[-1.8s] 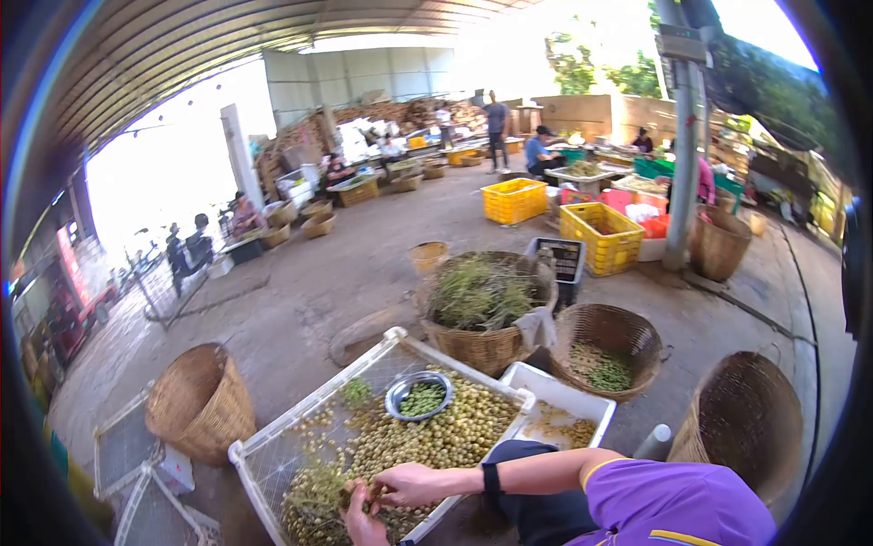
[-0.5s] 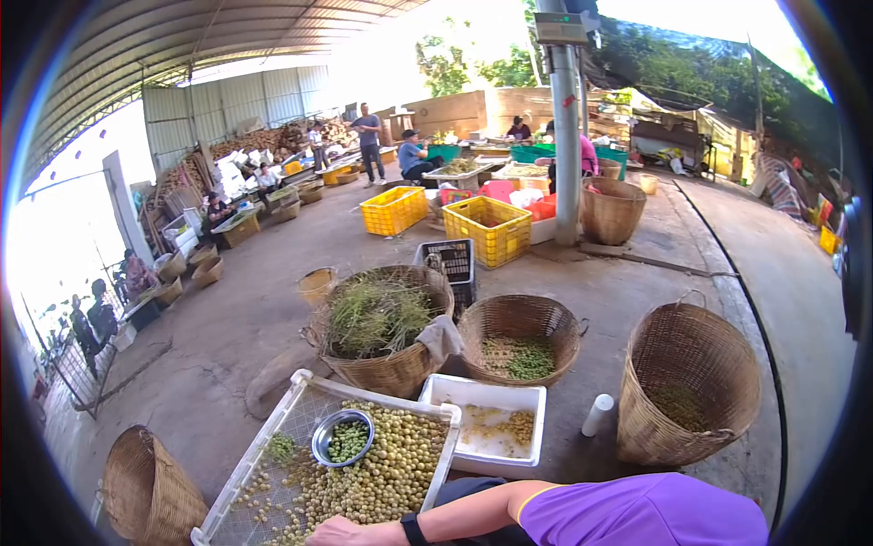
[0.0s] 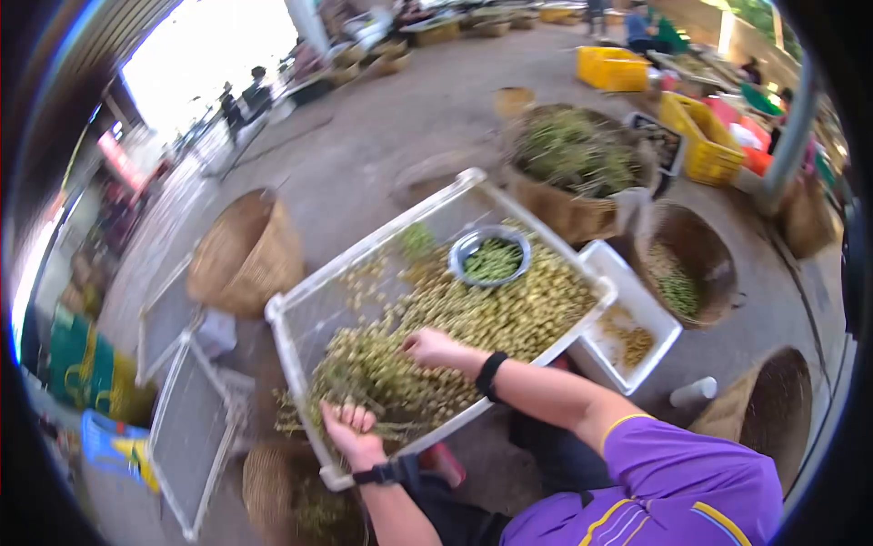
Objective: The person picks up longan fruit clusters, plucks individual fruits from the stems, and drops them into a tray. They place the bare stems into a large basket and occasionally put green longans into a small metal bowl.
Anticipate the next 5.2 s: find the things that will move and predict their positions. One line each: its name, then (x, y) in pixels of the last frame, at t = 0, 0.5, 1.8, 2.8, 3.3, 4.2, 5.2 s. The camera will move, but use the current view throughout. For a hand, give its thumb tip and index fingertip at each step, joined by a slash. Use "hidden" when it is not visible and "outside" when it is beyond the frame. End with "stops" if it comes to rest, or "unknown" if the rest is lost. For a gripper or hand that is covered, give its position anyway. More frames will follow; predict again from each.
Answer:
bunch of longan stems with fruit: (344, 396) (320, 410) (365, 360) (369, 342) (366, 358) (371, 351) (375, 348)
left hand: (316, 408)/(334, 421) (311, 404)/(322, 402) (381, 363)/(388, 361) (377, 355)/(398, 355) (369, 353)/(377, 365) (387, 359)/(394, 365) (396, 356)/(397, 365)
right hand: (406, 359)/(397, 356) (402, 398)/(422, 385) (406, 345)/(404, 345) (409, 382)/(396, 362) (431, 317)/(421, 315) (427, 325)/(416, 317) (440, 304)/(430, 307)

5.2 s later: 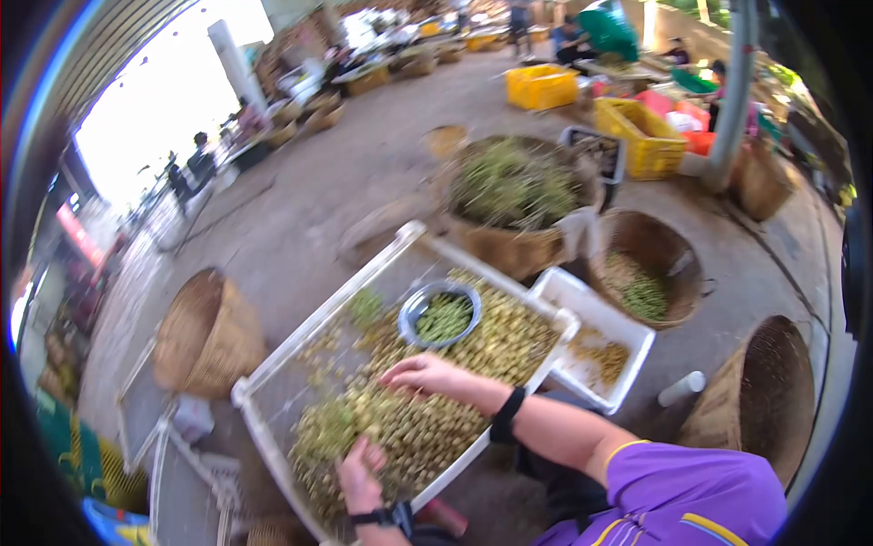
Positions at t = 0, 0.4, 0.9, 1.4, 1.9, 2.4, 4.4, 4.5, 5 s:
bunch of longan stems with fruit: (338, 431) (341, 430) (339, 432) (354, 434) (352, 431) (350, 429) (364, 415) (364, 424) (344, 434)
left hand: (360, 436)/(363, 445) (365, 436)/(369, 440) (355, 435)/(361, 440) (384, 447)/(390, 446) (382, 442)/(391, 443) (376, 441)/(384, 442) (382, 440)/(386, 444) (383, 442)/(383, 444) (362, 444)/(370, 445)
right hand: (391, 382)/(383, 384) (387, 420)/(386, 408) (392, 372)/(388, 373) (384, 399)/(379, 398) (390, 400)/(392, 407) (386, 376)/(395, 390) (409, 413)/(421, 416) (408, 413)/(424, 414) (398, 385)/(394, 398)

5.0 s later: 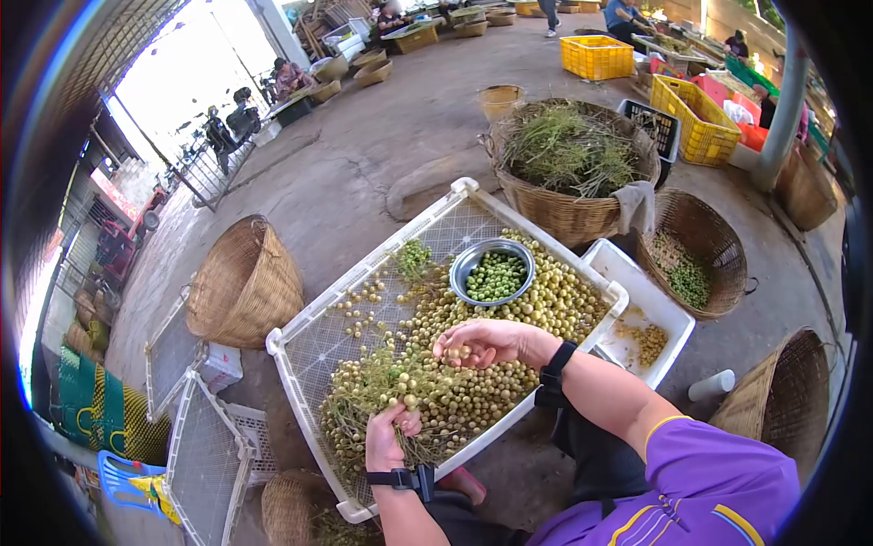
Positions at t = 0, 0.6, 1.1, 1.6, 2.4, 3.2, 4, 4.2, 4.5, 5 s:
bunch of longan stems with fruit: (383, 390) (391, 383) (383, 382) (386, 381) (386, 381) (383, 383) (384, 376) (389, 370) (386, 387) (380, 384)
left hand: (401, 403)/(408, 404) (424, 389)/(418, 386) (412, 384)/(404, 381) (419, 382)/(413, 382) (418, 378)/(415, 382) (414, 378)/(411, 381) (404, 383)/(415, 383) (407, 383)/(424, 376) (399, 380)/(414, 378) (401, 380)/(413, 388)
right hand: (448, 342)/(441, 356) (423, 366)/(441, 376) (426, 358)/(431, 366) (425, 366)/(429, 364) (424, 359)/(428, 359) (421, 362)/(432, 373) (416, 374)/(423, 365) (417, 373)/(427, 375) (419, 371)/(418, 377) (414, 378)/(422, 382)

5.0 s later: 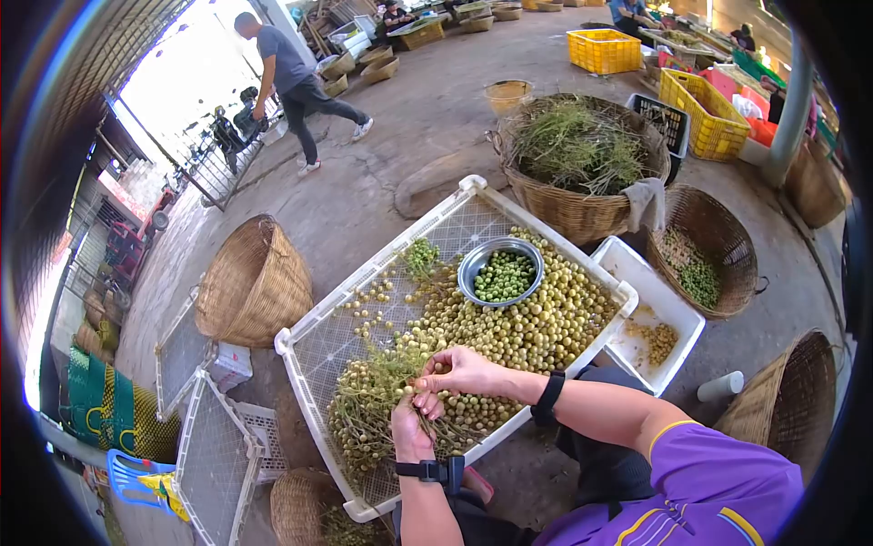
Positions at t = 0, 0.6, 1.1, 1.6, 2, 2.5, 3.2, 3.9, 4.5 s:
bunch of longan stems with fruit: (386, 386) (384, 388) (380, 391) (387, 392) (384, 399) (375, 398) stops
left hand: (407, 382)/(419, 391) (391, 387)/(405, 406) (402, 396)/(406, 400) (418, 398)/(419, 393) (407, 401)/(410, 407) (393, 399)/(398, 408) (412, 386)/(398, 383) (408, 386)/(402, 385) (403, 386)/(402, 384)
right hand: (419, 381)/(427, 385) (439, 370)/(429, 372) (432, 328)/(422, 355) (418, 331)/(427, 339) (434, 342)/(434, 340) (439, 313)/(464, 334) (412, 347)/(430, 384) (406, 365)/(410, 394) (403, 384)/(416, 401)

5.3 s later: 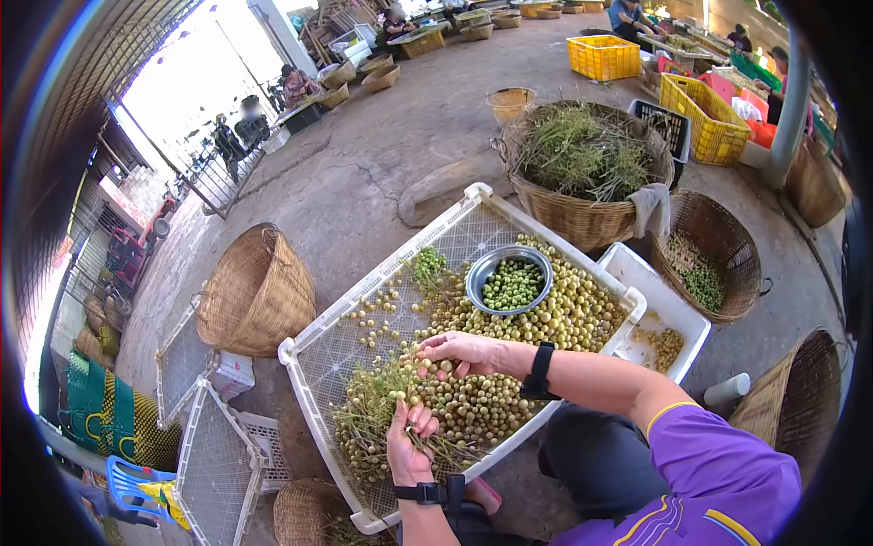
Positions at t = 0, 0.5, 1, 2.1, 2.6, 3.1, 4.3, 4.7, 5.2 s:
left hand: (395, 401)/(408, 410) (400, 401)/(418, 396) (399, 403)/(417, 398) (400, 400)/(415, 396) (402, 399)/(417, 393) (392, 404)/(406, 398) unknown
right hand: (421, 355)/(414, 358) (425, 360)/(421, 361) (436, 344)/(423, 351) (423, 369)/(423, 372) (422, 364)/(425, 372) (434, 342)/(435, 350) (423, 364)/(421, 364) (422, 363)/(427, 370) (437, 363)/(427, 365)

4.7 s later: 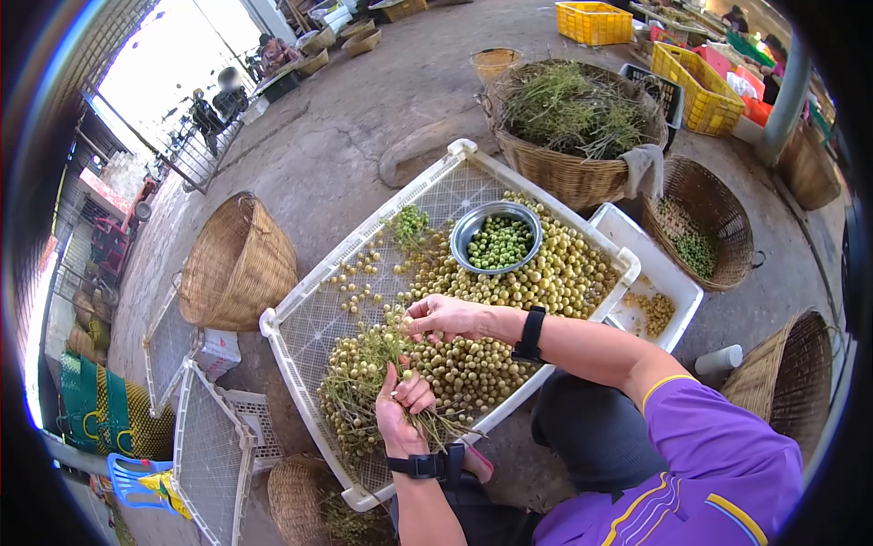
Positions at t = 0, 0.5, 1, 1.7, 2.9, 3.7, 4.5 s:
right hand: (405, 327)/(411, 335) (421, 327)/(411, 329) (424, 312)/(417, 312) (424, 341)/(424, 345) (421, 324)/(419, 326) (435, 326)/(428, 332) (438, 343)/(438, 351)

